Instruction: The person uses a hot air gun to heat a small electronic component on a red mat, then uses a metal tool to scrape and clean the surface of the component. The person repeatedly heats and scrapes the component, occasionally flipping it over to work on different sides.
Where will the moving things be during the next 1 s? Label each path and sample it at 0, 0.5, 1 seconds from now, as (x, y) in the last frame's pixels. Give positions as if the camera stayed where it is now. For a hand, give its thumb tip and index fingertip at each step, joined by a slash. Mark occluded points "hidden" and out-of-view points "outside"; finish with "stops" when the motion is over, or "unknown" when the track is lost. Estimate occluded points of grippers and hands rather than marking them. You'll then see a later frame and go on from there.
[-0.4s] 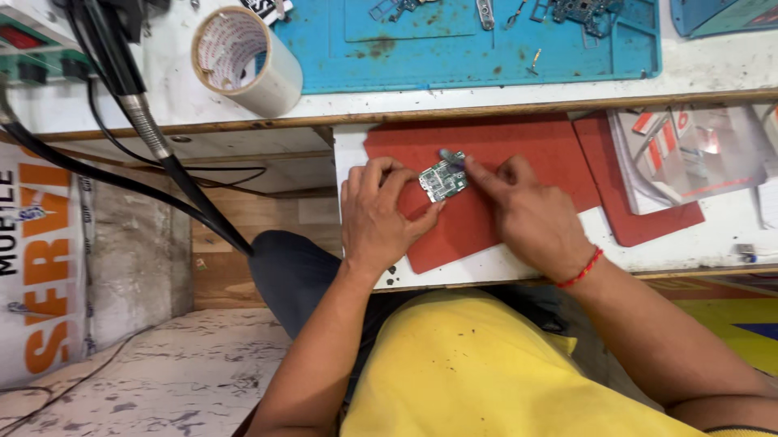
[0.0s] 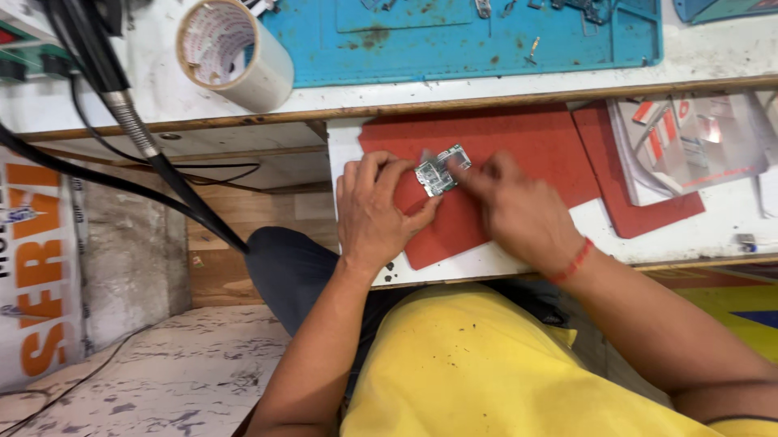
small purple-handled brush: (440, 165) (455, 144) (474, 144)
right hand: (489, 197)/(452, 160) (496, 192)/(460, 155) (511, 187)/(484, 154)

